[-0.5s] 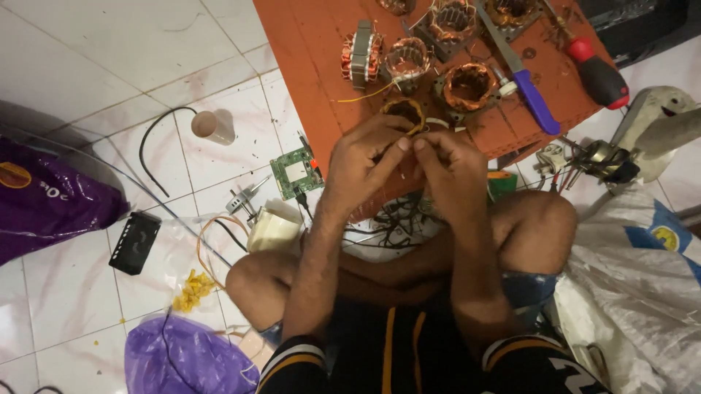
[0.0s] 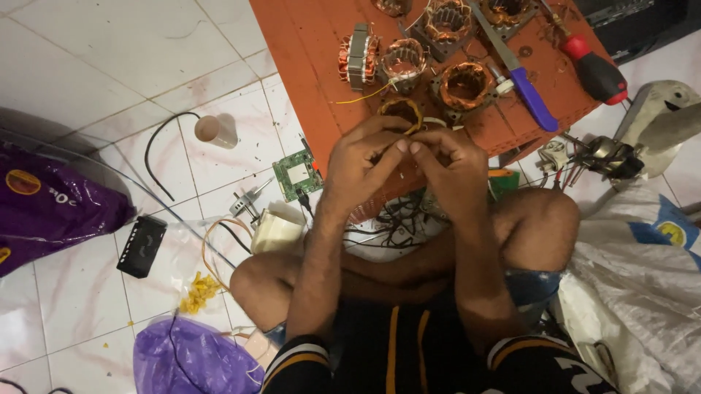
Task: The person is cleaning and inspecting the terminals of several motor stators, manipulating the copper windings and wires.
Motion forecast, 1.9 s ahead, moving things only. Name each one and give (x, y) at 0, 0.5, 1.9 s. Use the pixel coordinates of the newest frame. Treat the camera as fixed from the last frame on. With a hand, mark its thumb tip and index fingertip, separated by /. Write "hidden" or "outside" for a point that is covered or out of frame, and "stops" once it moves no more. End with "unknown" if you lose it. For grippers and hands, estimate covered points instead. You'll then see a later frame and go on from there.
right hand: (417, 144)/(412, 140) (416, 148)/(414, 140) (423, 130)/(422, 122)

